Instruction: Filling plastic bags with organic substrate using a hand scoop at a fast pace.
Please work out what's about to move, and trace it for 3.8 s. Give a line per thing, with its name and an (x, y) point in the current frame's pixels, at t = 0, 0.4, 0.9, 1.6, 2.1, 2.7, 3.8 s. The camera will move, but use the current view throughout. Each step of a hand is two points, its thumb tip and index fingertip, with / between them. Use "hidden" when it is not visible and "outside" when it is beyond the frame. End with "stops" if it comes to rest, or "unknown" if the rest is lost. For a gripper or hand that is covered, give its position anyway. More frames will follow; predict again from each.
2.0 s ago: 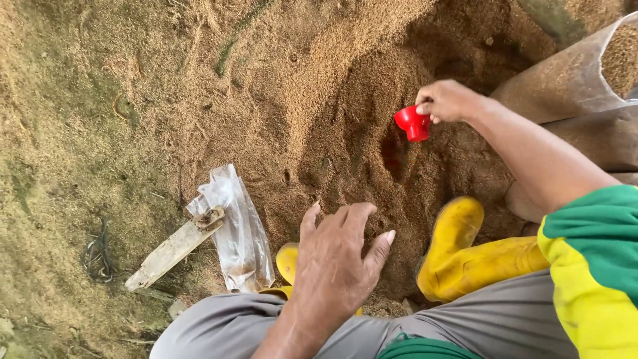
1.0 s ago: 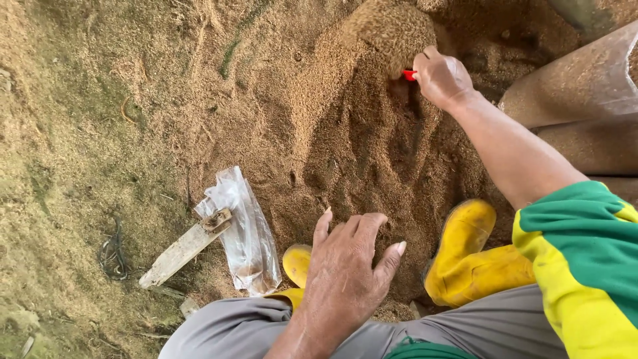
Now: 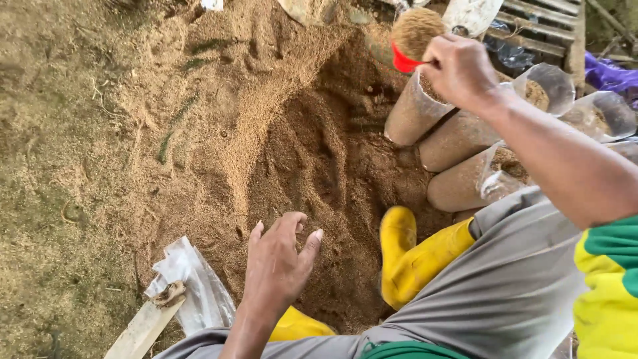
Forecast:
red plastic funnel scoop: (409, 55) (464, 85) (471, 90) (476, 53) (382, 162) (372, 186) (372, 186)
clear plastic bag of substrate: (416, 108) (416, 108) (416, 108) (416, 108) (416, 108) (416, 108) (350, 165)
left hand: (320, 234)/(306, 220) (321, 238)/(307, 227) (323, 236)/(312, 227) (322, 235)/(310, 228) (283, 222)/(279, 219) (262, 232)/(248, 218) (297, 225)/(288, 227)
right hand: (418, 67)/(429, 69) (462, 88)/(466, 91) (465, 77)/(457, 76) (490, 52)/(478, 52) (386, 134)/(386, 136) (446, 57)/(454, 58) (382, 150)/(393, 166)

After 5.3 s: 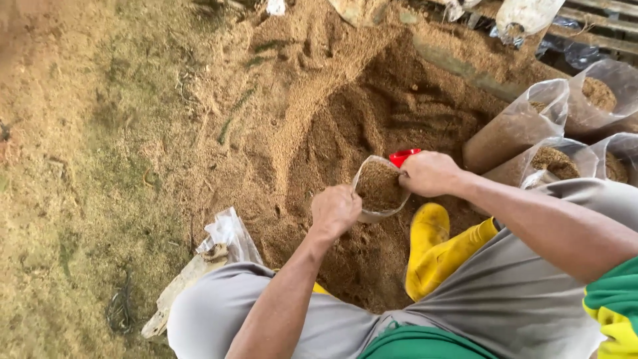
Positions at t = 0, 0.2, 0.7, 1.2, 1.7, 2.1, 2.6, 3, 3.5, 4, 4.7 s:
clear plastic bag of substrate: (380, 188) (376, 192) (373, 186) (372, 189) (368, 191) (369, 192) (369, 189) (369, 191) (370, 186) (368, 193) (366, 190)
left hand: (352, 201)/(352, 211) (349, 193)/(349, 201) (349, 198)/(348, 208) (340, 190)/(342, 199) (346, 191)/(342, 202) (346, 196)/(343, 207) (346, 198)/(345, 210) (345, 196)/(341, 204) (344, 187)/(340, 200) (345, 195)/(340, 209) (342, 195)/(338, 203)
right hand: (398, 180)/(414, 191) (396, 183)/(415, 194) (394, 179)/(408, 185) (396, 187)/(413, 199) (388, 189)/(409, 201) (388, 186)/(407, 198) (390, 181)/(405, 190) (391, 184)/(405, 193) (394, 187)/(410, 199) (382, 185)/(408, 197) (387, 187)/(406, 200)

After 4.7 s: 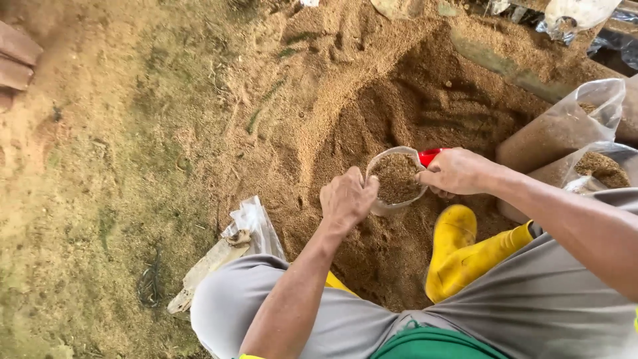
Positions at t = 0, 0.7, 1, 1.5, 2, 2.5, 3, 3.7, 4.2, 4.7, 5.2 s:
clear plastic bag of substrate: (394, 182) (398, 187) (396, 184) (395, 185) (388, 184) (395, 187) (399, 188) (391, 182) (409, 179) (515, 65) (555, 85)
left hand: (369, 185)/(364, 193) (368, 187)/(366, 194) (368, 193)/(367, 202) (367, 184)/(364, 191) (372, 187)/(364, 202) (382, 196)/(381, 204) (405, 204)/(403, 211) (390, 195)/(392, 203) (385, 183)/(388, 189) (375, 175)/(379, 196) (370, 174)/(375, 192)
right hand: (416, 179)/(436, 194) (421, 183)/(435, 196) (420, 185)/(431, 192) (417, 184)/(434, 200) (403, 178)/(427, 192) (421, 187)/(400, 183) (407, 191)/(414, 189) (399, 217)/(417, 210) (423, 178)/(431, 184) (544, 62)/(541, 57) (599, 78)/(602, 87)

